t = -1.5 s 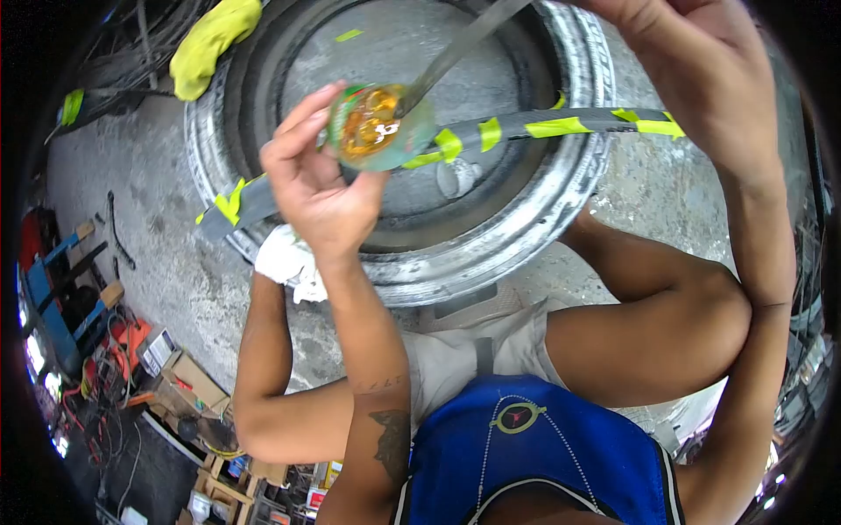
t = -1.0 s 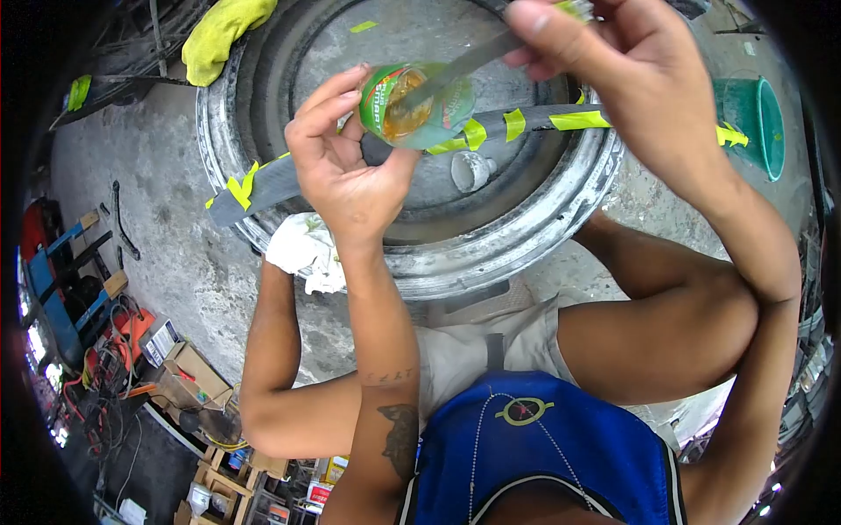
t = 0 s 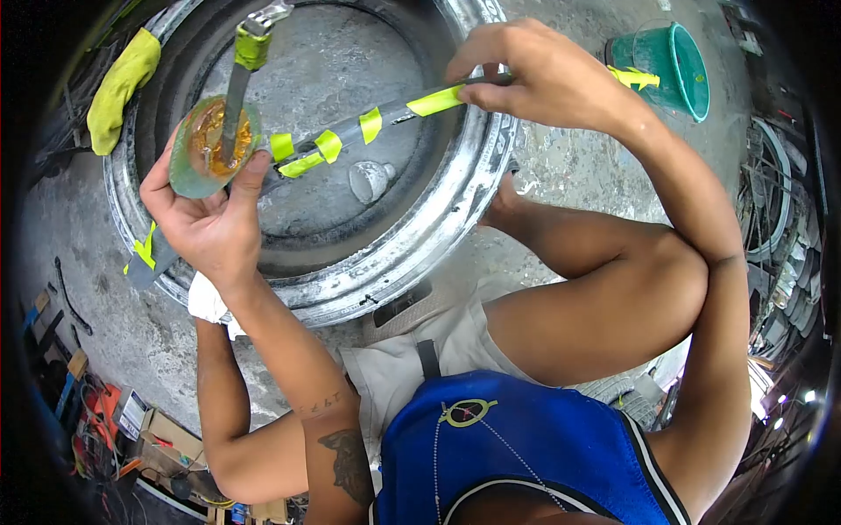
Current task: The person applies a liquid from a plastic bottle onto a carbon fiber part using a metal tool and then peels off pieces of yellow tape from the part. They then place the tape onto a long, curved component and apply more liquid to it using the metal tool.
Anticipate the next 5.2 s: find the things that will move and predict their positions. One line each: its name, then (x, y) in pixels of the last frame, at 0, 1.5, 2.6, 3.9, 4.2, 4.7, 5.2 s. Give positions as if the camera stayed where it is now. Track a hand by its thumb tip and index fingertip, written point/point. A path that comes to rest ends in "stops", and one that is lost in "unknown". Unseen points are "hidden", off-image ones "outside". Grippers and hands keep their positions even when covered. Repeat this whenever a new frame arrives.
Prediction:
long strip of yellow tape: (435, 101) (442, 93) (424, 101) (447, 88) (445, 91) (437, 93) (447, 89)
right hand: (475, 88)/(454, 65) (444, 88)/(461, 93) (446, 96)/(480, 85) (471, 80)/(463, 84) (474, 80)/(471, 80) (471, 80)/(460, 76) (477, 85)/(469, 74)

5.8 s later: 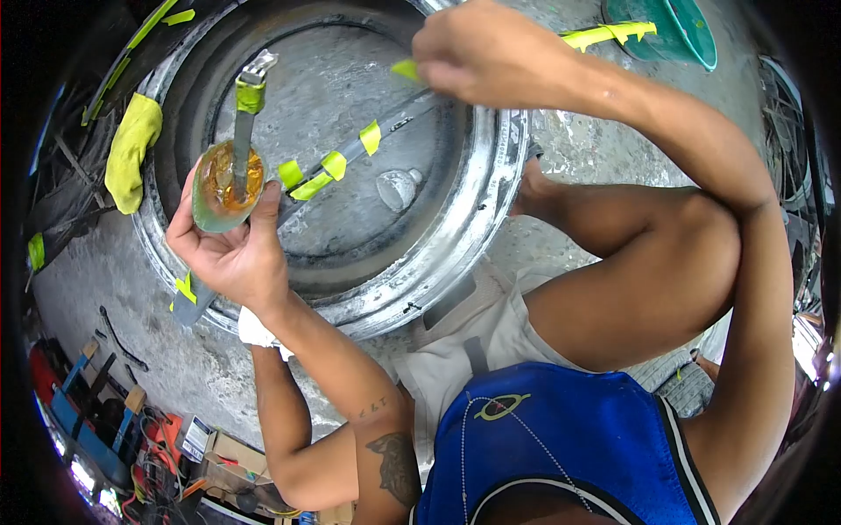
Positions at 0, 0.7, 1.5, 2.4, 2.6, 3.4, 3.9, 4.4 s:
long strip of yellow tape: (407, 70) (408, 95) (415, 101) (420, 88) (429, 83) (429, 91) stops
right hand: (431, 73)/(443, 72) (437, 83)/(440, 79) (440, 90)/(433, 91) (469, 64)/(470, 59) (474, 66)/(475, 60) (493, 82)/(461, 68) (489, 108)/(439, 74) (494, 110)/(440, 86)

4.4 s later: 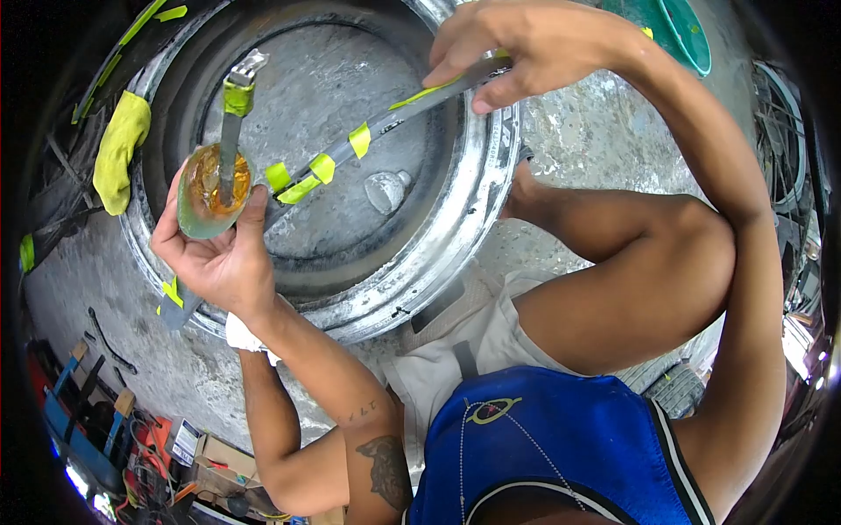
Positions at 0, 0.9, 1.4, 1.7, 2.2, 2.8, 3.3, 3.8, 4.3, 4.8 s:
cut green plastic bottle cup: (214, 190) (212, 177) (228, 177) (243, 183) (243, 175) (260, 166) (246, 171) (222, 151) (217, 152) (217, 160)
flat metal tool with taped handle: (233, 125) (232, 112) (261, 109) (239, 132) (278, 98) (268, 140) (302, 73) (487, 54) (476, 58) (474, 63)
left hand: (257, 183)/(184, 192) (257, 173)/(184, 180) (269, 180)/(187, 184) (275, 190)/(187, 197) (276, 184)/(189, 193) (278, 185)/(205, 175) (275, 181)/(193, 181) (260, 163)/(186, 164) (256, 161)/(186, 161) (258, 168)/(188, 168)
right hand: (487, 114)/(433, 88) (445, 101)/(402, 88) (308, 100)/(262, 32) (292, 95)/(235, 94) (323, 71)/(289, 84) (333, 130)/(292, 132) (350, 35)/(338, 41) (527, 46)/(513, 37) (513, 53)/(499, 44) (514, 55)/(506, 47)

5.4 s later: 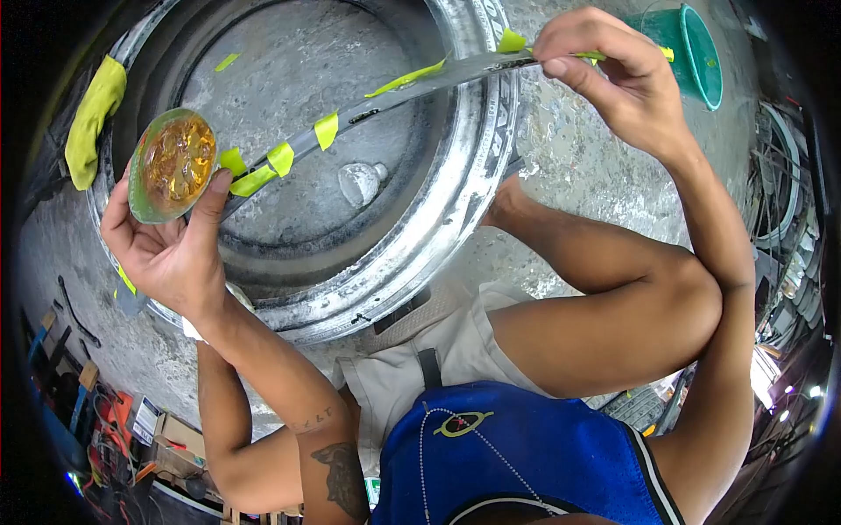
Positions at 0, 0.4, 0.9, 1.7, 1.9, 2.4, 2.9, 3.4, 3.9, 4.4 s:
cut green plastic bottle cup: (173, 165) (170, 177) stops
right hand: (547, 69)/(549, 64) (557, 75)/(552, 61) (560, 82)/(554, 70) (550, 83)/(542, 70) (546, 82)/(540, 66) (534, 87)/(529, 74) (559, 78)/(556, 67) (550, 75)/(551, 70) (557, 76)/(553, 73) (557, 80)/(553, 76)

